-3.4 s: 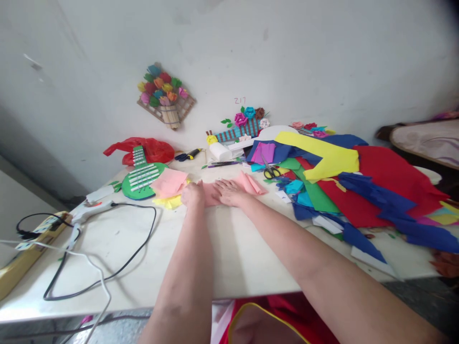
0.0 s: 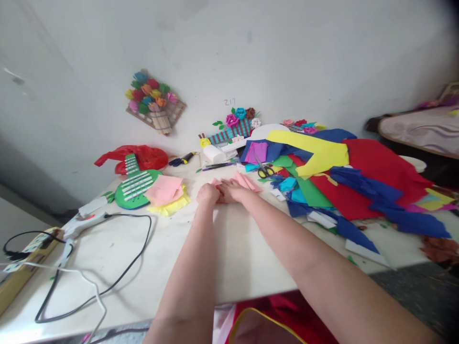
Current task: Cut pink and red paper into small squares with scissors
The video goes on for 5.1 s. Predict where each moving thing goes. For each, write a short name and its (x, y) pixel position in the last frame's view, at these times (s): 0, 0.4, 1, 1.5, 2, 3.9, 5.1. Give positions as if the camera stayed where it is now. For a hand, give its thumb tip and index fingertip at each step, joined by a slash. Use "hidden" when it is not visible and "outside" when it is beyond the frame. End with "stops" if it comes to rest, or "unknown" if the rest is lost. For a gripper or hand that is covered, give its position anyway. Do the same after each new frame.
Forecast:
long pink paper strip: (228, 184) (227, 184) (226, 187) (225, 187) (229, 186) (215, 180) hidden
black-handled scissors: (263, 169) (263, 169) (263, 169) (263, 169) (266, 170) (231, 171) (217, 174)
right hand: (216, 202)/(213, 188) (218, 197)/(217, 183) (222, 175)/(222, 168) (224, 178)/(223, 172) (247, 161)/(246, 160) (228, 175)/(228, 172) (215, 181)/(215, 175)

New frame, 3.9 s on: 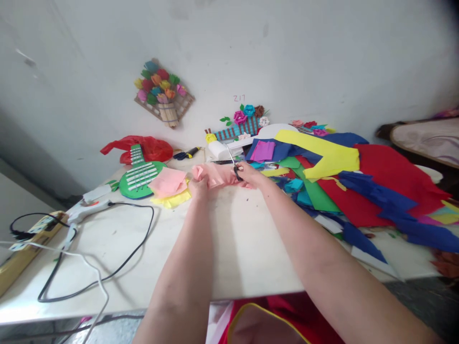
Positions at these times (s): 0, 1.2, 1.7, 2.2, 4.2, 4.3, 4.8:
black-handled scissors: (236, 168) (222, 170) (223, 169) (222, 170) (227, 182) stops
right hand: (233, 172)/(233, 169) (219, 177)/(219, 171) (219, 177)/(220, 169) (218, 179)/(218, 169) (221, 183)/(226, 190) stops

